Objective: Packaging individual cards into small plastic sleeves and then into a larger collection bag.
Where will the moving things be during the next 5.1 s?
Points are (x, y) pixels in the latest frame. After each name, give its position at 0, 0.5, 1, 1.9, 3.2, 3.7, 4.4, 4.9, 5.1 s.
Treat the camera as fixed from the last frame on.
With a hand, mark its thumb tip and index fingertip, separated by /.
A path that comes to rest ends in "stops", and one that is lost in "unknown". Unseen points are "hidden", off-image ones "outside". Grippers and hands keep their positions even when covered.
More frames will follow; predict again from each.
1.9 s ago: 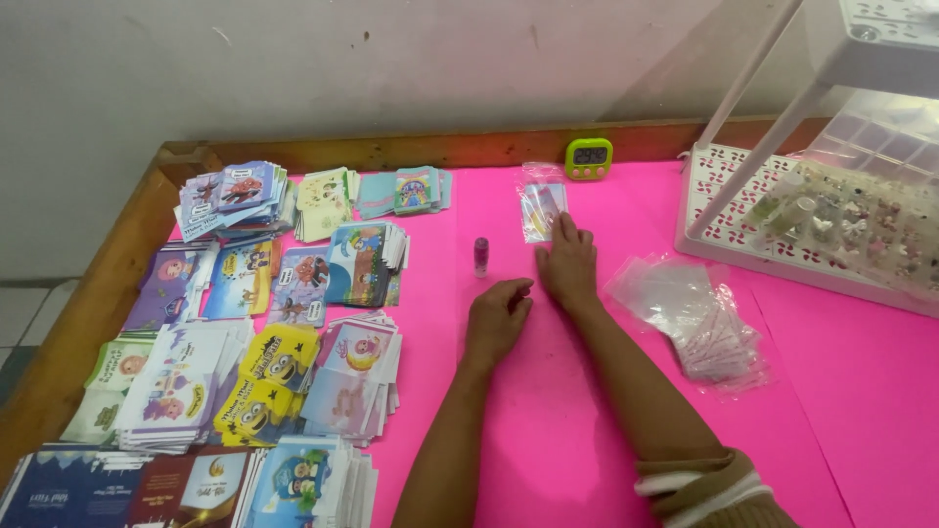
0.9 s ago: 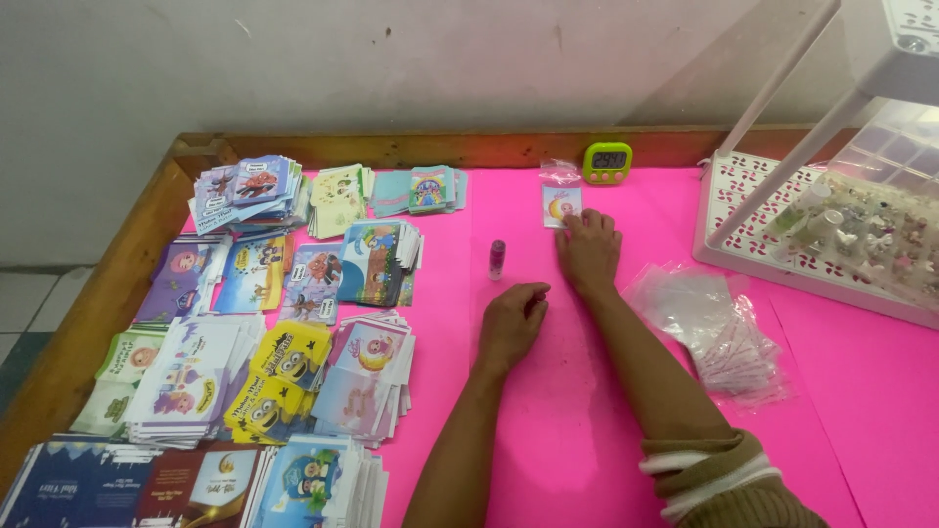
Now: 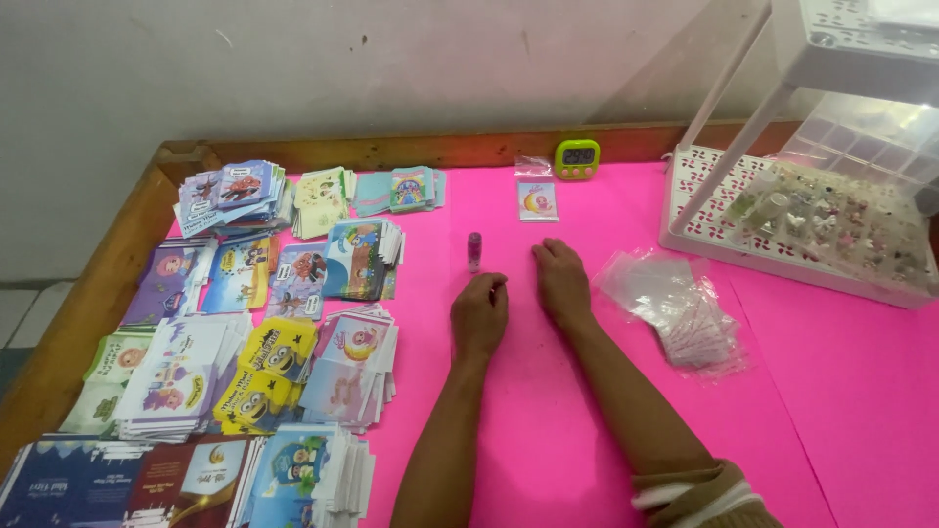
purple glue stick: (474, 251) (474, 251) (474, 251) (474, 251) (474, 251) (474, 251) (479, 265) (486, 277) (480, 272)
foldable moon-print envelope card: (346, 370) (346, 370) (339, 371) (344, 369) (528, 306) stops
left hand: (500, 287)/(505, 281) (402, 307)/(401, 289) (387, 318)/(388, 308) (405, 318)/(394, 308) (489, 289)/(477, 276) (493, 273)/(458, 255) (484, 278)/(467, 252) (475, 271)/(491, 251) (491, 280)/(479, 254)
right hand: (538, 256)/(535, 249) (541, 285)/(536, 277) (539, 287)/(535, 279) (539, 288)/(533, 280) (563, 279)/(541, 269) (526, 307)/(527, 291) stops

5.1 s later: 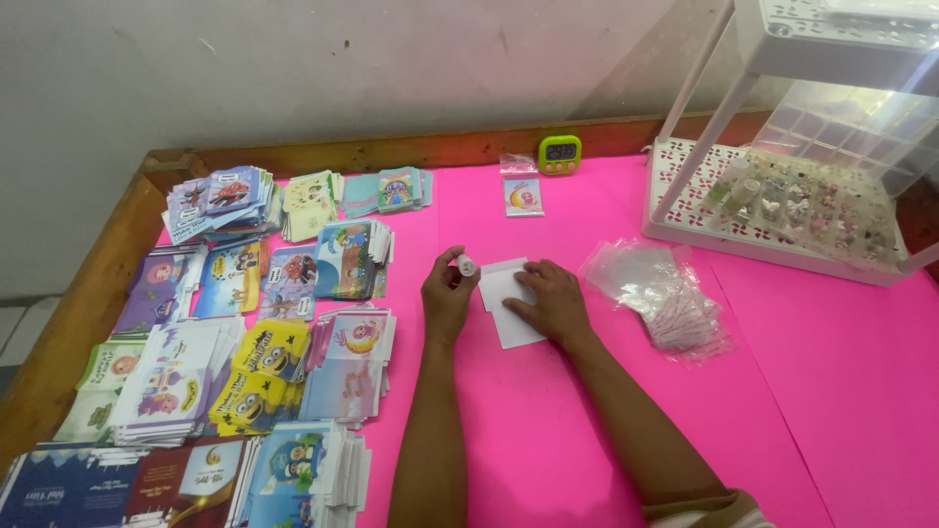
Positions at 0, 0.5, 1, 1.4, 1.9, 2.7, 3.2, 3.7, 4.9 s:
purple glue stick: (465, 265) (472, 260) (479, 257) (479, 259) (483, 265) (487, 283) (484, 289) (468, 266) (487, 253)
left hand: (476, 273)/(463, 248) (482, 268)/(473, 253) (482, 269)/(473, 248) (483, 268)/(477, 252) (487, 272)/(484, 261) (487, 299)/(491, 285) (487, 306)/(491, 296) (474, 270)/(464, 251) (490, 267)/(484, 245)

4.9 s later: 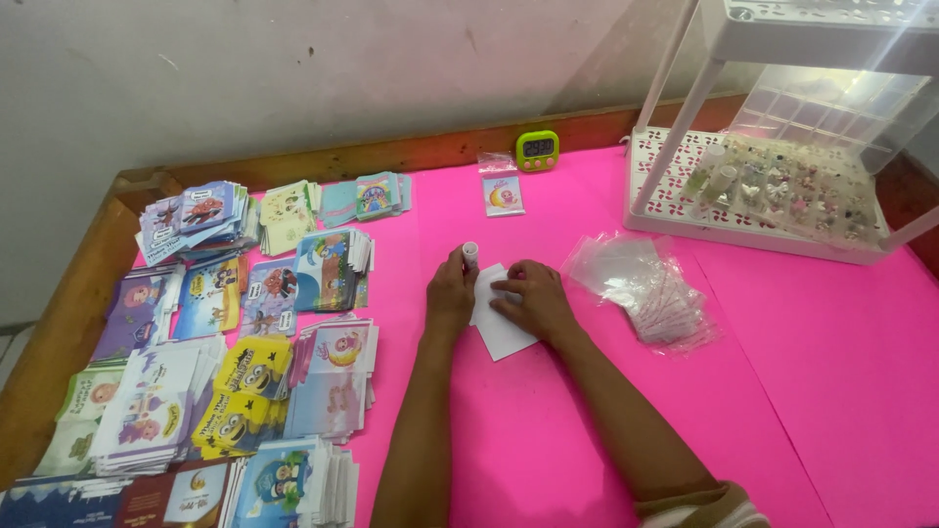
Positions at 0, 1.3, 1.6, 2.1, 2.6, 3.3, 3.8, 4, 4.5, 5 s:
purple glue stick: (469, 255) (500, 242) (472, 241) (448, 243) stops
left hand: (473, 269)/(466, 247) (507, 256)/(500, 236) (479, 245)/(452, 218) (454, 250)/(445, 240) (451, 254)/(439, 249) (454, 266)/(438, 252) (444, 307)/(449, 303) (452, 307)/(454, 305) (459, 299)/(456, 283) (453, 297)/(461, 282)

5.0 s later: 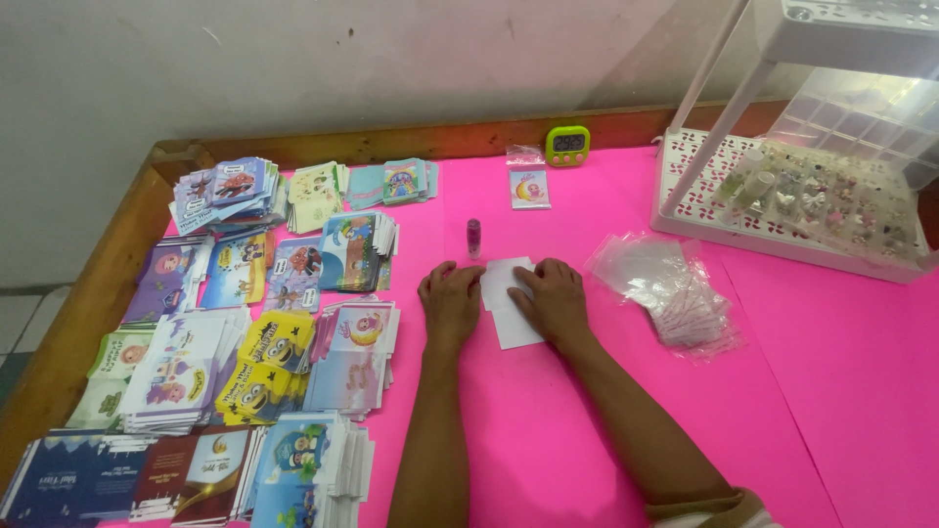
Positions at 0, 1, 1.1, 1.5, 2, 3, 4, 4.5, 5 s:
left hand: (474, 286)/(482, 272) (487, 293)/(492, 270) (490, 297)/(492, 270) (491, 297)/(484, 262) (484, 287)/(485, 267) (481, 295)/(506, 278) (484, 301)/(497, 278) (483, 308)/(496, 278) (496, 315)/(496, 278)
right hand: (517, 288)/(519, 273) (509, 292)/(516, 272) (508, 291)/(515, 272) (511, 292)/(524, 247) (510, 291)/(517, 250) (513, 293)/(509, 273) (530, 326)/(520, 292) (530, 334)/(518, 295) (525, 298)/(523, 267)

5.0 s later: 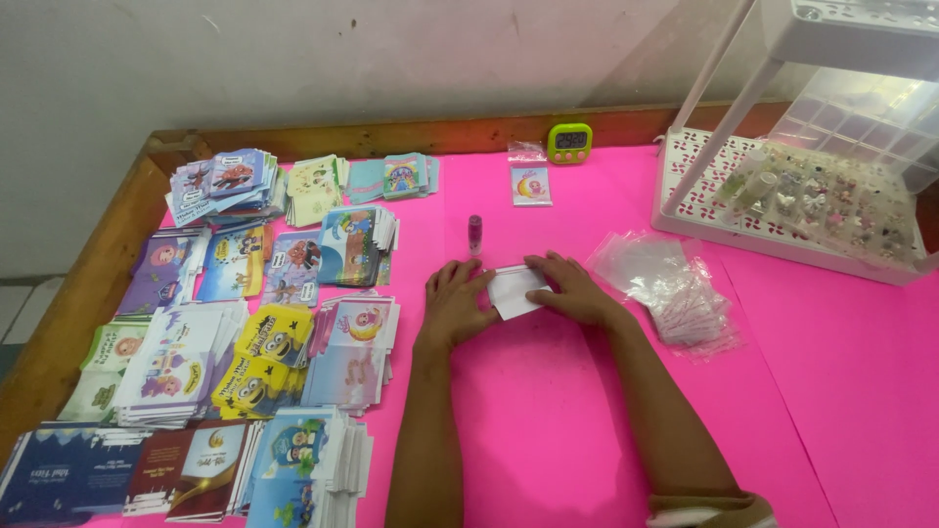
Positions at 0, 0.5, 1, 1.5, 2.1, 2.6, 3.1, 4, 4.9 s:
left hand: (495, 312)/(496, 274) (500, 299)/(485, 260) (499, 299)/(486, 259) (490, 294)/(501, 274) (489, 294)/(489, 267) (492, 291)/(487, 265) (493, 265)/(495, 270) (498, 299)/(500, 267) (496, 300)/(509, 286)
right hand: (525, 294)/(523, 264) (527, 297)/(527, 249) (532, 289)/(530, 248) (531, 288)/(523, 264) (531, 287)/(526, 261) (533, 293)/(524, 256) (543, 282)/(534, 280) (585, 275)/(582, 241) (562, 258)/(556, 254)

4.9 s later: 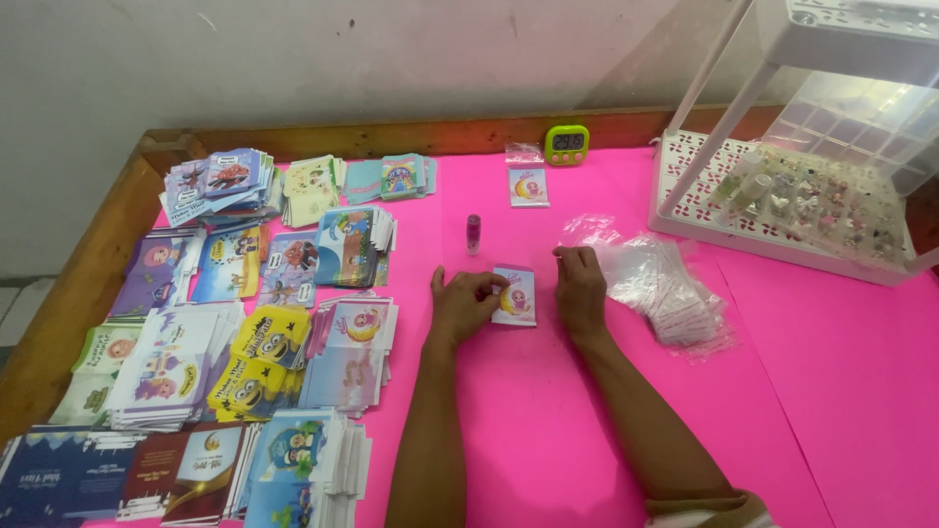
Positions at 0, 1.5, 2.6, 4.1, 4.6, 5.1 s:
foldable moon-print envelope card: (514, 295) (507, 291) (497, 247) (507, 267) (510, 275) (509, 285)
clear plastic sleeve: (588, 242) (523, 268) (530, 321) (540, 318) (536, 322) (523, 327)
left hand: (494, 300)/(507, 287) (505, 286)/(502, 287) (495, 274)/(491, 257) (494, 287)/(490, 252) (495, 282)/(492, 245) (488, 274)/(493, 254)
right hand: (559, 258)/(553, 254) (539, 268)/(551, 233) (523, 285)/(519, 278) (531, 281)/(529, 269) (527, 279)/(524, 266) (525, 297)/(522, 264)

